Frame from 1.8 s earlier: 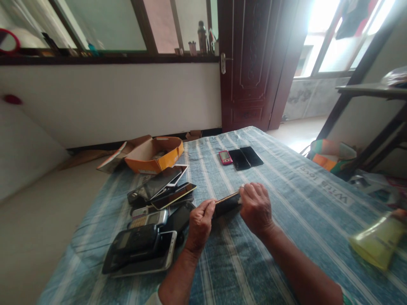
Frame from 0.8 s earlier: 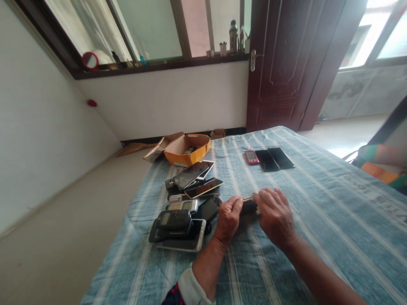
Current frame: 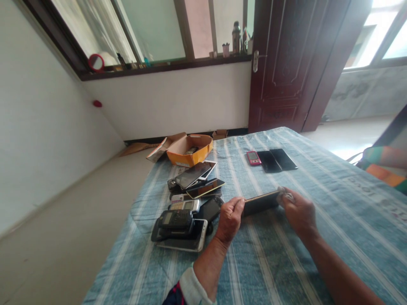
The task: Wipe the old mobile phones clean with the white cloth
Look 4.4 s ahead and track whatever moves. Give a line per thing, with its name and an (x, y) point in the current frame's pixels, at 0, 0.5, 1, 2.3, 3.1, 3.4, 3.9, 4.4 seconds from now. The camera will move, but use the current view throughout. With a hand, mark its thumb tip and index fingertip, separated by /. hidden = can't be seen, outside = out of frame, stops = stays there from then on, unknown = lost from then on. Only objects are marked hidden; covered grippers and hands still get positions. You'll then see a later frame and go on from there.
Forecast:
right hand: (285, 195)/(280, 189) (283, 196)/(277, 192) (280, 197)/(274, 198) (279, 195)/(274, 190) (280, 193)/(277, 186) stops

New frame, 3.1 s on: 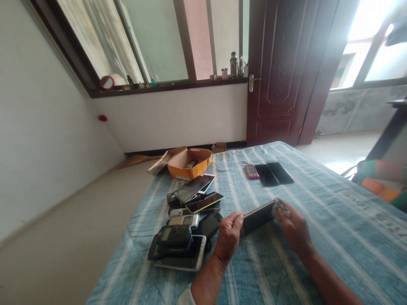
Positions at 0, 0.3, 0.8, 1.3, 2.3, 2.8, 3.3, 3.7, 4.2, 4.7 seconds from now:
gold smartphone with black screen: (258, 218) (259, 218) (259, 219) (261, 218) (254, 219) (254, 211) (259, 211) stops
left hand: (243, 216)/(249, 219) (244, 216)/(250, 220) (245, 215)/(251, 221) (248, 217)/(254, 222) (239, 209)/(242, 217) (238, 208)/(239, 212) (244, 211)/(245, 214) stops

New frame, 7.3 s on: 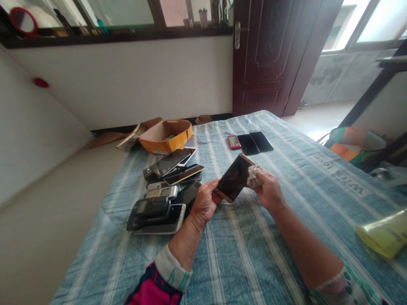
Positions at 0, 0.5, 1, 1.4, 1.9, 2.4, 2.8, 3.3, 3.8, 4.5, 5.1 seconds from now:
gold smartphone with black screen: (235, 178) (233, 184) (229, 190) (228, 189) (226, 189) stops
crumpled white cloth: (253, 176) (244, 171) (240, 168) (234, 164) (237, 185) (235, 191) (236, 189) (236, 188) (236, 192) (235, 187) (234, 186)
right hand: (255, 169)/(252, 169) (243, 166)/(243, 168) (240, 161)/(237, 159) (232, 162)/(229, 160) (238, 181)/(233, 184) (237, 191)/(231, 192) (237, 189)/(230, 186) (237, 186)/(232, 191) (239, 190)/(233, 195) (235, 185)/(233, 191) unknown

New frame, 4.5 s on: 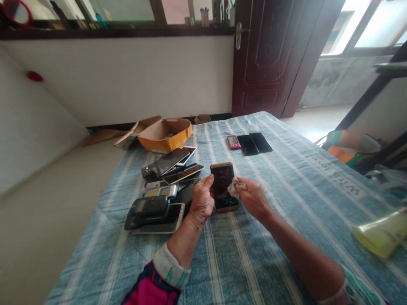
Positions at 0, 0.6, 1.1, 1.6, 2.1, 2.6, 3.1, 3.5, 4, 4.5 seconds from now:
gold smartphone with black screen: (225, 187) (224, 187) (224, 187) (223, 187) (226, 186) (229, 186) (240, 184) stops
crumpled white cloth: (235, 187) (234, 186) (234, 185) (234, 190) (237, 188) (241, 186) (250, 177) stops

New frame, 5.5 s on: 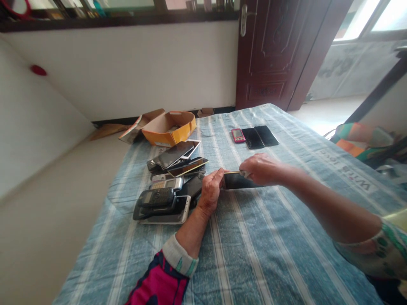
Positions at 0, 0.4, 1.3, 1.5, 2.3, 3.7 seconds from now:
gold smartphone with black screen: (243, 180) (241, 181) (246, 178) (241, 180) (242, 181) (235, 185)
crumpled white cloth: (245, 174) (244, 176) (229, 180) (241, 180) (255, 179) (235, 180)
right hand: (252, 174)/(250, 179) (250, 176)/(245, 179) (234, 181)/(228, 175) (243, 180)/(237, 176) (259, 179)/(251, 171) (237, 178)/(235, 177)

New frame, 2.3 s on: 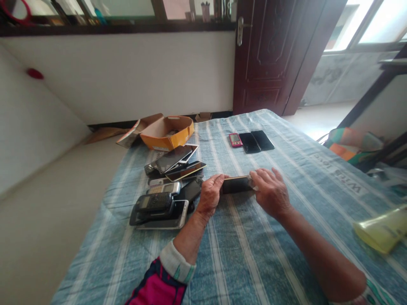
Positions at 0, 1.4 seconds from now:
crumpled white cloth: (252, 183) (233, 184)
right hand: (256, 183)/(249, 175) (235, 182)/(233, 181)

